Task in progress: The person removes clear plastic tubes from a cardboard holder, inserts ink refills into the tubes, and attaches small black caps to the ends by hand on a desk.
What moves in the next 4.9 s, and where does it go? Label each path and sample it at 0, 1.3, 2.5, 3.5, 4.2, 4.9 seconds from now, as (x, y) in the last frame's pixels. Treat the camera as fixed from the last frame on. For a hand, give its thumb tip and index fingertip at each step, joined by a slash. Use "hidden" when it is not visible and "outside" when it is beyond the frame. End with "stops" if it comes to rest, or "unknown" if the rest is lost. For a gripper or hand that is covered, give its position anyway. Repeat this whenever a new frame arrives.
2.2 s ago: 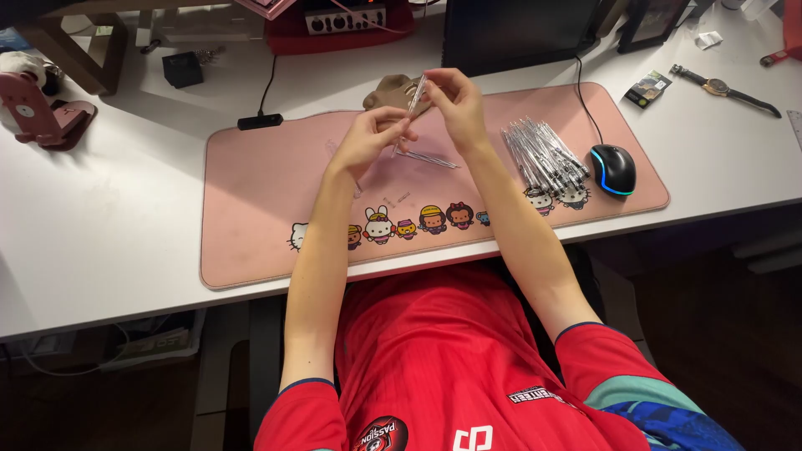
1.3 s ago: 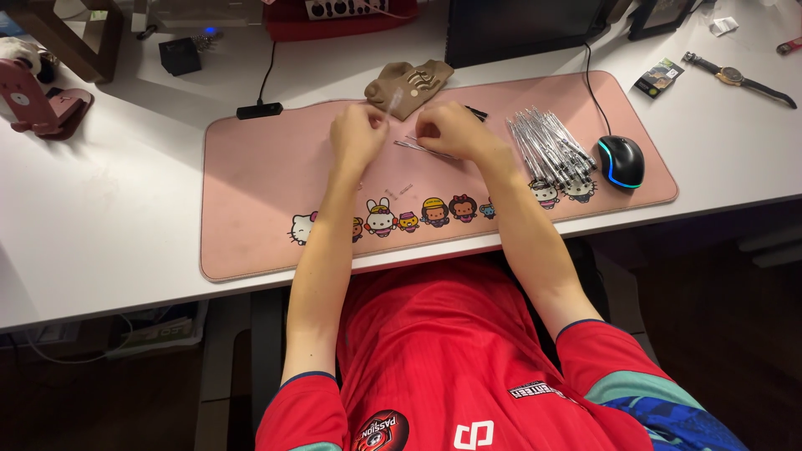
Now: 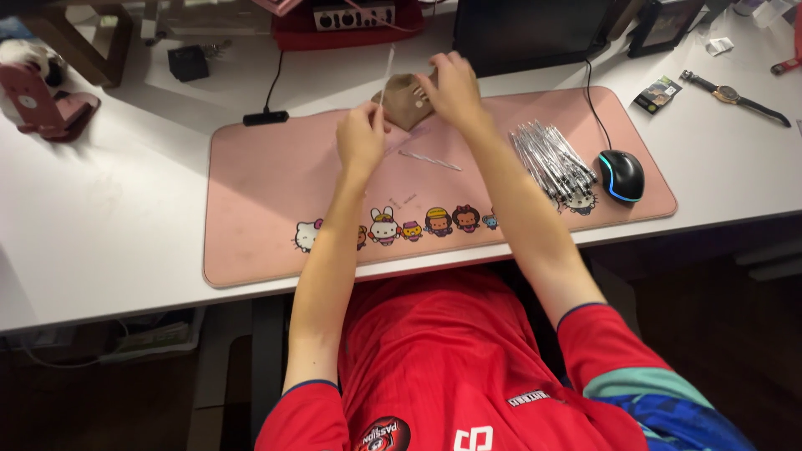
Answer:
brown cloth: (406, 100) (390, 87) (403, 86) stops
white ink refill: (386, 79) (392, 71) (415, 74) (417, 82) (416, 92) (416, 101)
left hand: (379, 111)/(387, 121) (397, 104)/(398, 107) (401, 103)/(400, 111) (411, 107)/(405, 119) (417, 112)/(413, 90) (403, 110)/(424, 100)
right hand: (417, 74)/(430, 62) (393, 86)/(396, 70) (413, 75)/(410, 85) (422, 72)/(415, 76) stops

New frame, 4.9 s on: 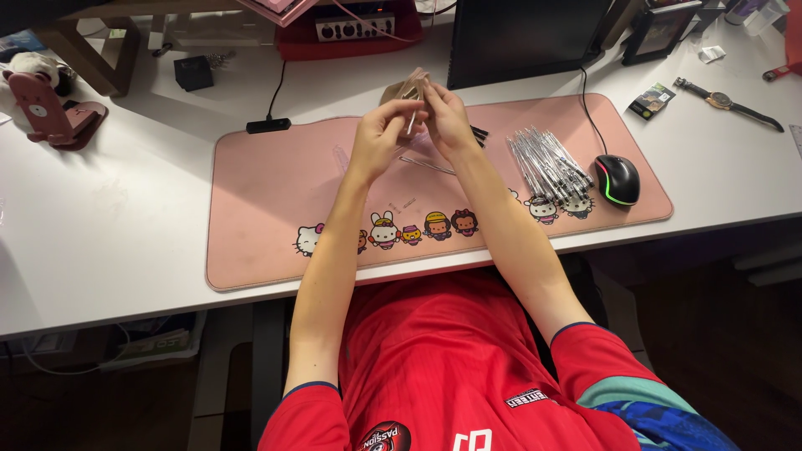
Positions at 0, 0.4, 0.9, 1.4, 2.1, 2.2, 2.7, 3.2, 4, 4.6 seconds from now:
white ink refill: (416, 108) (416, 104) (392, 106) (399, 111) (412, 99) (410, 96) (409, 93) (412, 90) (409, 89) (412, 107)
left hand: (403, 117)/(423, 106) (412, 110)/(417, 101) (396, 99)/(391, 94) (405, 105)/(389, 103) (409, 117)/(409, 117) (407, 116)/(406, 114) (405, 114)/(407, 115) (405, 113)/(406, 115) (404, 113)/(403, 109) (410, 121)/(409, 119)
right hand: (423, 83)/(417, 89) (424, 83)/(417, 83) (414, 85)/(407, 90) (407, 98)/(397, 95) (421, 80)/(413, 88) (415, 84)/(410, 91) (410, 88)/(409, 104) (412, 86)/(410, 100) (408, 86)/(406, 92) (429, 76)/(420, 85)

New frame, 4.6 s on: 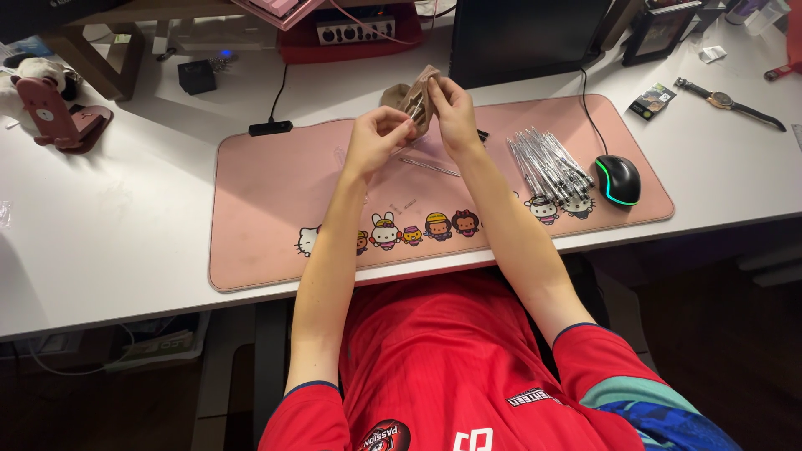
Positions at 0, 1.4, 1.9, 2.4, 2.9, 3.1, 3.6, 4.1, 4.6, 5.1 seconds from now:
white ink refill: (414, 110) (416, 100) (462, 83) (469, 82) (463, 83) (465, 82) (472, 78) (457, 85) (426, 105) (418, 110)
left hand: (412, 124)/(411, 122) (411, 120)/(404, 109) (406, 143)/(399, 139) (404, 129)/(399, 133) (416, 124)/(420, 127) (415, 122)/(419, 126) (416, 122)/(419, 128) (418, 126)/(419, 128) (415, 122)/(416, 125) (410, 119)/(412, 122)
right hand: (430, 80)/(422, 88) (418, 83)/(415, 92) (480, 66)/(469, 68) (486, 69)/(490, 60) (485, 67)/(494, 59) (486, 65)/(495, 57) (494, 64)/(503, 57) (475, 70)/(486, 60) (441, 83)/(445, 80) (437, 85)/(431, 88)

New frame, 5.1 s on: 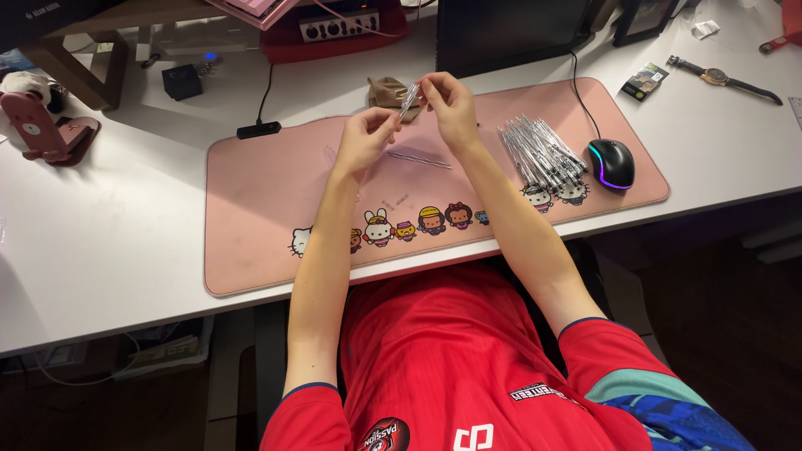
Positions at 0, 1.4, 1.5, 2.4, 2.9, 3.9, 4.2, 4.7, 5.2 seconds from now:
clear plastic tube: (395, 128) (379, 143) (377, 151) stops
short black pen piece: hidden (454, 97) (441, 91) (355, 89) hidden hidden (369, 113) hidden hidden
left hand: (399, 116)/(401, 119) (389, 131)/(379, 138) (388, 123)/(384, 131) (358, 107)/(364, 125) (387, 110)/(387, 121) (385, 108)/(384, 118) (379, 102)/(379, 109) stops
right hand: (424, 80)/(418, 83) (461, 100)/(459, 100) (441, 95)/(436, 87) (393, 84)/(396, 85) (398, 88)/(394, 81) (401, 86)/(395, 90) (395, 94)/(397, 94) (395, 96)/(394, 96) (392, 96)/(390, 93)

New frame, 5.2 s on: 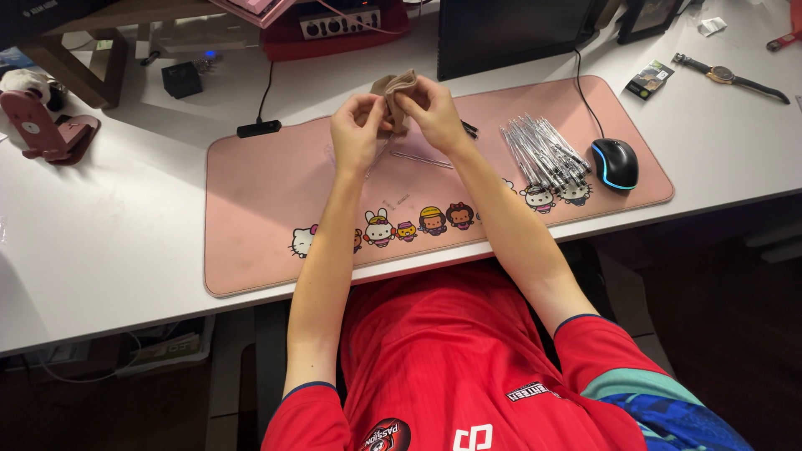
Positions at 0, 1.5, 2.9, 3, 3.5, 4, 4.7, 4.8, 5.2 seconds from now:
left hand: (383, 99)/(384, 103) (379, 94)/(380, 93) (353, 94)/(359, 90) (352, 94)/(358, 86) (386, 100)/(379, 102) (383, 99)/(383, 132) (383, 99)/(388, 123) stops
right hand: (395, 95)/(393, 91) (393, 95)/(390, 90) (406, 81)/(400, 83) stops

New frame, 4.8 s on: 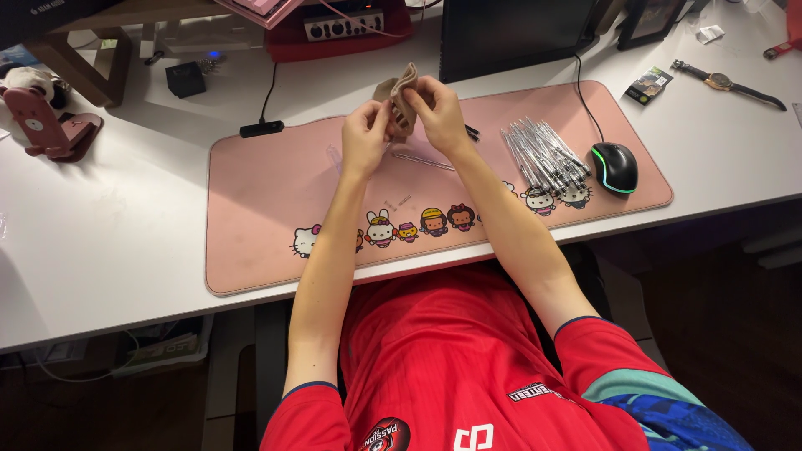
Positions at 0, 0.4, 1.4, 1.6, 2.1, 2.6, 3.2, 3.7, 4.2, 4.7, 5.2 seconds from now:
clear plastic tube: (382, 155) (382, 155) (382, 155) (382, 155) (382, 155) (386, 151) (390, 147) (390, 129) (397, 136) stops
short black pen piece: hidden hidden hidden hidden (355, 82) (398, 104) (427, 101) (433, 88) (433, 86) (425, 93) (413, 103)
left hand: (390, 102)/(392, 123) (387, 100)/(393, 123) (387, 99)/(390, 116) (366, 96)/(372, 104) (347, 92)/(355, 101) (393, 106)/(396, 115) (398, 143)/(388, 144) (395, 114)/(396, 120) (405, 120)/(406, 123) stops
right hand: (405, 89)/(406, 98) (406, 88)/(405, 95) (405, 83)/(405, 90) (388, 75)/(389, 80) (397, 69)/(392, 71) (406, 95)/(400, 95) (425, 89)/(424, 84) (443, 73)/(441, 72) (445, 72)/(443, 67) (435, 78)/(432, 74) (420, 90)/(415, 86)

